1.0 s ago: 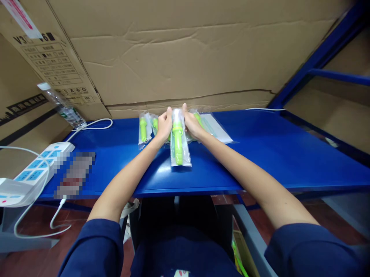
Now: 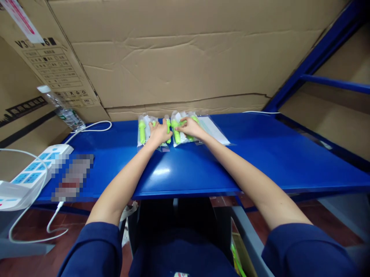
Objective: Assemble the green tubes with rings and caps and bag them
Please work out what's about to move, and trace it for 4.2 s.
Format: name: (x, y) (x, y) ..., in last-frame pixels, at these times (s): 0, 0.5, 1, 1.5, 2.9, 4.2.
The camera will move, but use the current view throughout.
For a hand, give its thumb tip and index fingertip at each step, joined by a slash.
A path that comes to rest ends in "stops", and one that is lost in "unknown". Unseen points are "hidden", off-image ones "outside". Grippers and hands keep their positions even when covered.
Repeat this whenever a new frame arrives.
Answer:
green tube with clear cap: (168, 128) (169, 124) (165, 112) (159, 99) (194, 120) (199, 122)
clear plastic bag with white insert: (214, 130) (214, 133) (202, 125) (184, 113) (179, 123) (174, 127)
left hand: (171, 132)/(166, 123) (172, 125)/(166, 119) (169, 116)/(162, 110) (165, 108)/(157, 100) (180, 133)/(176, 112) (171, 126)/(171, 123)
right hand: (174, 129)/(178, 123) (204, 122)/(216, 118) unknown

